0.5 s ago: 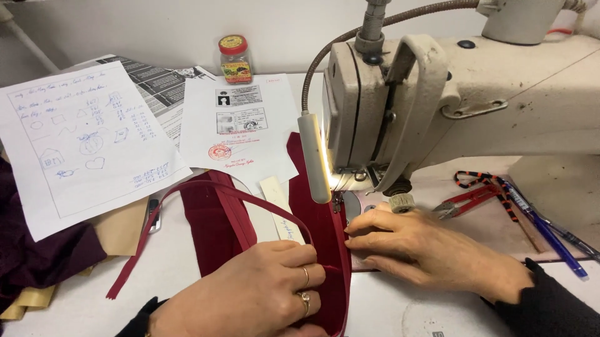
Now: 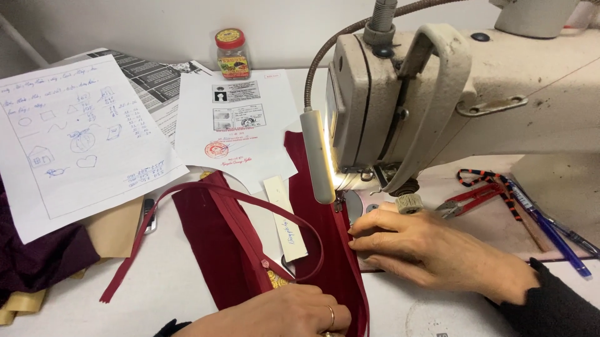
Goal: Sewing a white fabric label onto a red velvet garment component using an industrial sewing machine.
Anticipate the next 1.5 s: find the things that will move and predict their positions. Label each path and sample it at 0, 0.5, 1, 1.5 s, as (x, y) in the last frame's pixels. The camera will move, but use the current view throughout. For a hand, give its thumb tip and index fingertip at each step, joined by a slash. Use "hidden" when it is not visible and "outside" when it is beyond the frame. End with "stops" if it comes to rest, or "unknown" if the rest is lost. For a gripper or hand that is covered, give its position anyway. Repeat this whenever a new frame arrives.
white fabric label: (285, 219) (281, 200) (263, 182) (260, 175)
left hand: outside (332, 265)/(320, 251) (281, 211)/(271, 215) (262, 202)/(261, 186)
right hand: (367, 262)/(349, 250) (365, 265)/(351, 250) (381, 229)/(381, 236) (374, 236)/(375, 241)

